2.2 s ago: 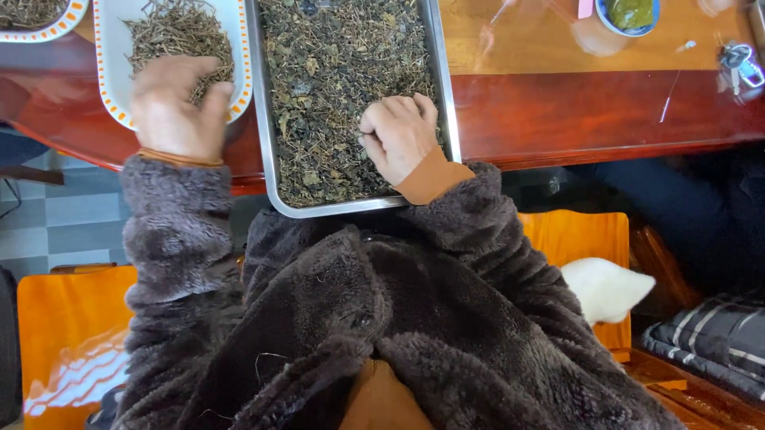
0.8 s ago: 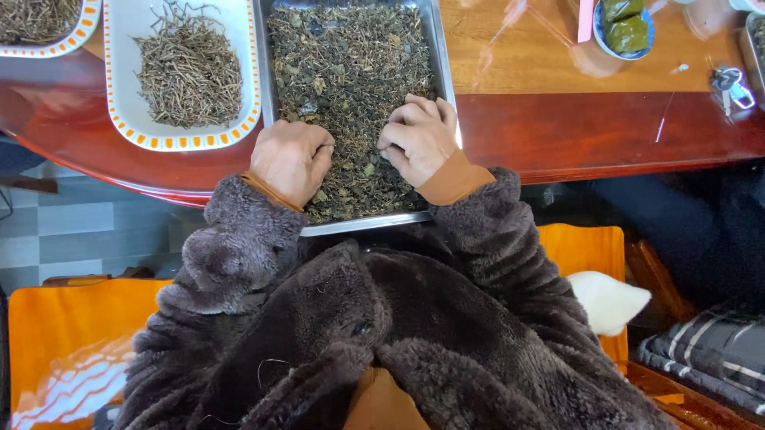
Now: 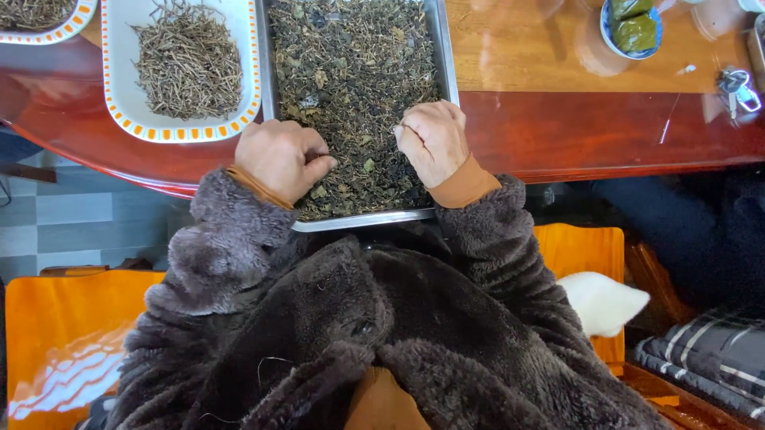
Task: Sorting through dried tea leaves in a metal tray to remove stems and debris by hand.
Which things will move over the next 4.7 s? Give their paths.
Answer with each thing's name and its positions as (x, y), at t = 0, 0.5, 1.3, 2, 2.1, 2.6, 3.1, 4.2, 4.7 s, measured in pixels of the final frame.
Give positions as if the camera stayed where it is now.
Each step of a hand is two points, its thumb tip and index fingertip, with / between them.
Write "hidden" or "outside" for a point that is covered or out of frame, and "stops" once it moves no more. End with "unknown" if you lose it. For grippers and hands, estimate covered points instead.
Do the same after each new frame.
left hand: (328, 155)/(322, 155) (313, 162)/(307, 158) (323, 150)/(323, 157) (371, 153)/(373, 139) (372, 154)/(370, 144) (353, 139)/(349, 139) (188, 82)/(175, 68) (363, 184)/(356, 176) (361, 180)/(354, 175)
right hand: (400, 126)/(409, 144) (391, 141)/(396, 140) (387, 138)/(392, 142) (371, 148)/(369, 157) (367, 150)/(367, 161) (374, 141)/(373, 154) (379, 145)/(381, 150) (386, 144)/(393, 146) (397, 127)/(400, 134)

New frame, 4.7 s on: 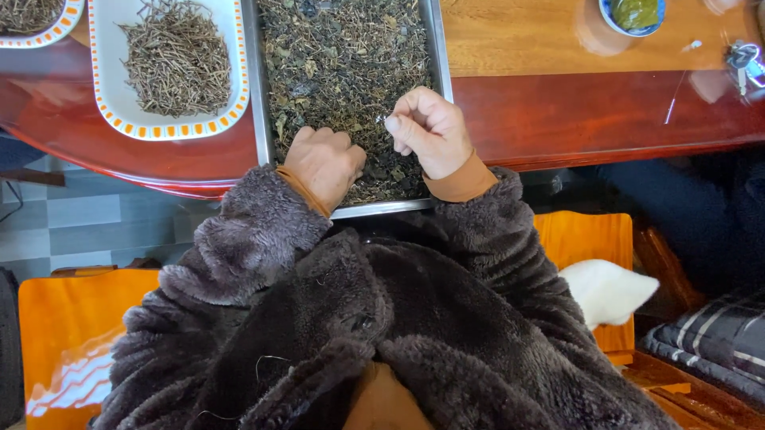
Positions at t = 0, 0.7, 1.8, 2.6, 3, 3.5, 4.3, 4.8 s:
thin dried tea stem: hidden (337, 129) (358, 136) (355, 142) (321, 124) hidden hidden hidden
left hand: (357, 173)/(350, 168) (336, 128)/(337, 132) (360, 148)/(358, 136) (347, 134)/(348, 147) (312, 109)/(320, 124) (271, 128)/(268, 126) (330, 124)/(329, 130) (293, 111)/(297, 103)
right hand: (389, 117)/(392, 124) (381, 124)/(379, 117) (366, 129)/(376, 147) (358, 142)/(360, 141) (363, 142)/(372, 147) (367, 140)/(374, 144) (374, 138)/(378, 140) (350, 156)/(349, 158)

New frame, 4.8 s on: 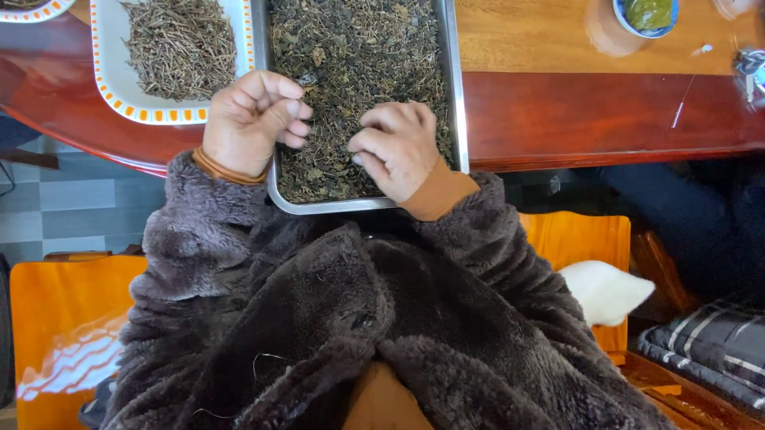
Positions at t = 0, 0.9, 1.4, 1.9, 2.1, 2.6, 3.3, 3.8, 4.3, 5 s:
thin dried tea stem: hidden hidden hidden hidden hidden hidden hidden hidden (325, 133) (346, 142)
left hand: (300, 101)/(304, 92) (310, 136)/(306, 138) (321, 128)/(319, 126) (320, 111)/(314, 118) (323, 140)/(308, 143) (326, 132)/(322, 138) (303, 110)/(305, 96) (323, 117)/(322, 113) (321, 133)/(321, 125) (344, 142)/(342, 138)
right hand: (356, 150)/(354, 152) (360, 152)/(359, 141) (362, 150)/(364, 139) (364, 150)/(366, 139) (365, 149)/(366, 138) (360, 147)/(356, 134) (358, 152)/(359, 140) (362, 150)/(364, 137) (366, 145)/(368, 134) (348, 152)/(352, 141)

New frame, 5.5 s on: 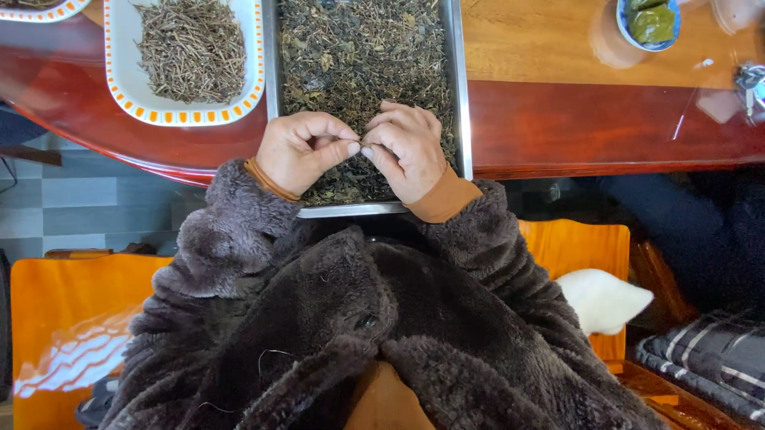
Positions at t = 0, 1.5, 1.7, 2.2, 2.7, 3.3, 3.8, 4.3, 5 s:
thin dried tea stem: (360, 143) (357, 135) (360, 136) (355, 134) (350, 137) (358, 142) (342, 131) (355, 139) (355, 152)
left hand: (359, 144)/(357, 140) (352, 123)/(347, 132) (360, 130)/(355, 137) (353, 130)/(352, 140) (344, 133)/(343, 141) (358, 139)/(355, 145) (334, 127)/(333, 154) (349, 138)/(343, 142) (356, 149)/(353, 154)
right hand: (362, 147)/(368, 148) (371, 134)/(374, 137) (368, 139)/(369, 142) (362, 142)/(358, 135) (361, 141)/(360, 137) (365, 142)/(368, 144) (371, 136)/(372, 139) (370, 136)/(370, 138) (362, 147)/(362, 148)

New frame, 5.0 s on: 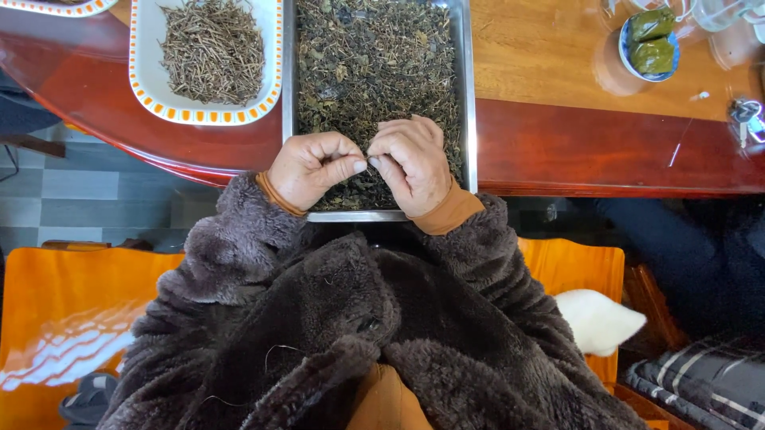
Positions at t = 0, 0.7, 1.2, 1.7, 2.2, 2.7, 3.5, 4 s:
thin dried tea stem: (366, 159) (367, 158) (368, 162) (337, 139) hidden hidden hidden hidden
left hand: (366, 157)/(363, 162) (366, 161)/(363, 168) (367, 162)/(365, 172) (334, 136)/(338, 141) (192, 36)/(187, 40) (362, 125)/(355, 119) (356, 125)/(353, 117) (356, 115)/(358, 113)
right hand: (373, 155)/(373, 156) (374, 158)/(368, 154) (376, 160)/(373, 159) (384, 158)/(387, 157) (412, 141)/(407, 151) (418, 149)/(426, 152) (403, 105)/(406, 107) (389, 109)/(396, 110)

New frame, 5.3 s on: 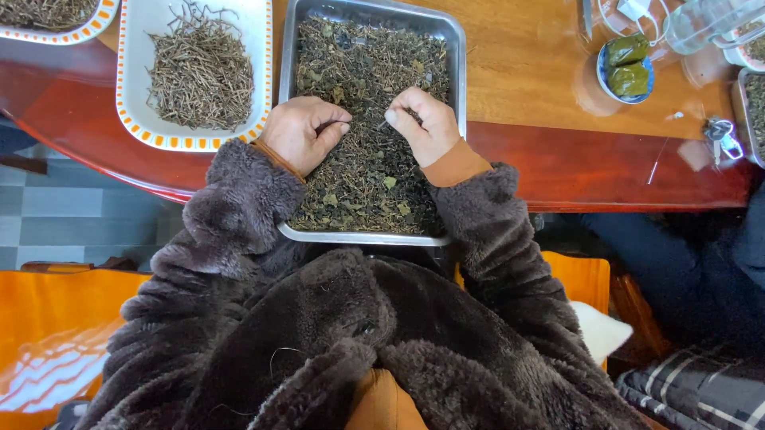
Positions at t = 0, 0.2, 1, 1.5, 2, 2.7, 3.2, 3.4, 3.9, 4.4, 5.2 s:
dried tea sprig with leaf: hidden hidden hidden hidden hidden hidden hidden hidden (365, 144) (380, 143) (340, 138)
left hand: (345, 124)/(349, 122) (346, 128)/(349, 124) (375, 162)/(362, 173) (340, 133)/(331, 146) (349, 127)/(340, 108) (387, 147)/(381, 145) (380, 164)/(381, 151) (381, 152)/(381, 146) (362, 148)/(367, 141) (372, 165)/(375, 144) (337, 134)/(325, 141)
right hand: (388, 109)/(389, 117) (398, 124)/(393, 142) (381, 160)/(387, 167) (412, 144)/(411, 156) (413, 146)/(415, 150) (437, 142)/(417, 142) (427, 142)/(416, 138) (427, 141)/(417, 134) (401, 145)/(395, 142) (392, 147)/(390, 132) (379, 161)/(383, 157)

